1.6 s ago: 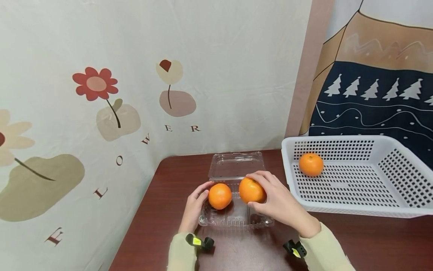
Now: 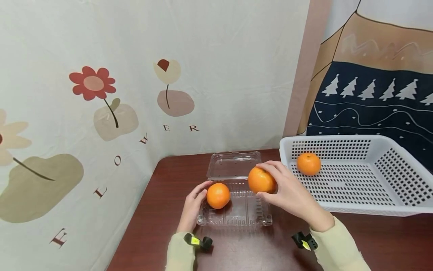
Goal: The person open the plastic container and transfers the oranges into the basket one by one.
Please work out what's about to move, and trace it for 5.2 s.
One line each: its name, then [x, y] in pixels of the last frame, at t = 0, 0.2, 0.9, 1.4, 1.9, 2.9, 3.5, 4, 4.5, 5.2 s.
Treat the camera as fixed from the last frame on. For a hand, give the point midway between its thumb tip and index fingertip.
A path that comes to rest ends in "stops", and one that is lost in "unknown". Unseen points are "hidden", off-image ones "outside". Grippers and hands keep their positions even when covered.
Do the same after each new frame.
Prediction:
orange: [262, 181] [264, 180] [270, 175] [280, 171] [286, 166] [305, 157] [318, 150] [328, 146] [333, 149] [341, 153]
right hand: [251, 182] [253, 180] [260, 176] [270, 172] [276, 167] [294, 156] [308, 151] [318, 145] [324, 146] [333, 151]

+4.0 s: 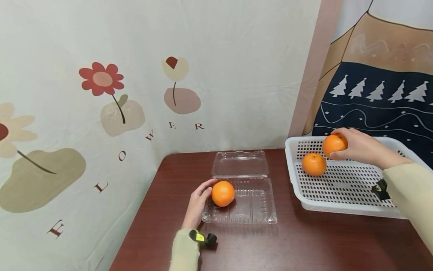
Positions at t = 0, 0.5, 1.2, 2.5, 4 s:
orange: [335, 147] [340, 150] [347, 154] [353, 164] [355, 165]
right hand: [324, 146] [330, 146] [339, 152] [344, 163] [345, 163]

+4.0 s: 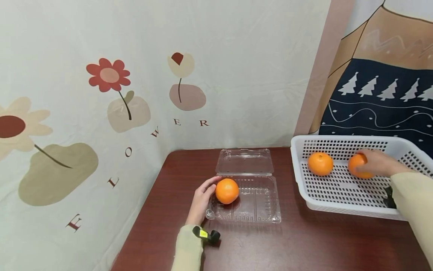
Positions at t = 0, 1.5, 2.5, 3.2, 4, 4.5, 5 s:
right hand: [353, 163] [320, 145] [284, 156] [261, 166] [247, 176] [239, 184] [230, 184]

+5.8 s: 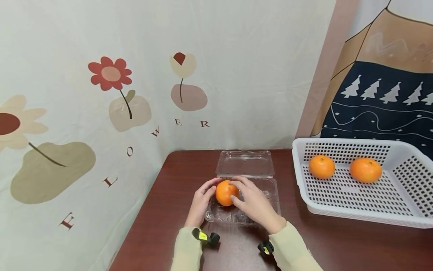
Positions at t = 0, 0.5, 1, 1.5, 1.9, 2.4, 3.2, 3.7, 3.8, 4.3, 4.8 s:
orange: [227, 193] [227, 193] [227, 193] [226, 196] [227, 197] [226, 199] [225, 202] stops
right hand: [223, 191] [221, 195] [221, 196] [223, 199] [220, 195] [219, 197] [218, 202] [217, 206] stops

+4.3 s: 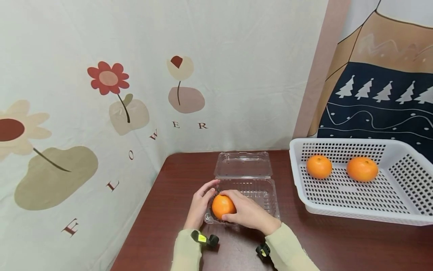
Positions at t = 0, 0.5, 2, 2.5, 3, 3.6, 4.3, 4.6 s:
orange: [224, 207] [225, 206] [240, 199] [243, 192] [250, 189] [226, 201] [226, 201] [225, 197]
right hand: [215, 207] [216, 207] [230, 200] [235, 193] [252, 185] [240, 193] [229, 198] [223, 200]

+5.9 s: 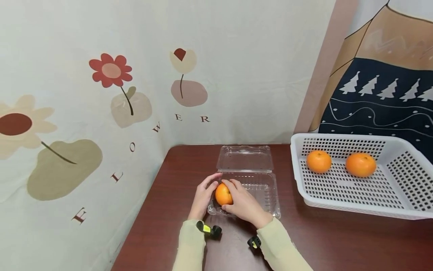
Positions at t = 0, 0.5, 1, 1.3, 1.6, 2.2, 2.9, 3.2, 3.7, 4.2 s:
orange: [226, 194] [226, 195] [227, 194] [233, 194] [237, 193] [242, 192] [251, 186] [259, 184] [278, 173] [297, 161]
right hand: [217, 194] [215, 195] [217, 196] [223, 197] [227, 196] [231, 194] [239, 189] [247, 188] [268, 176] [286, 162]

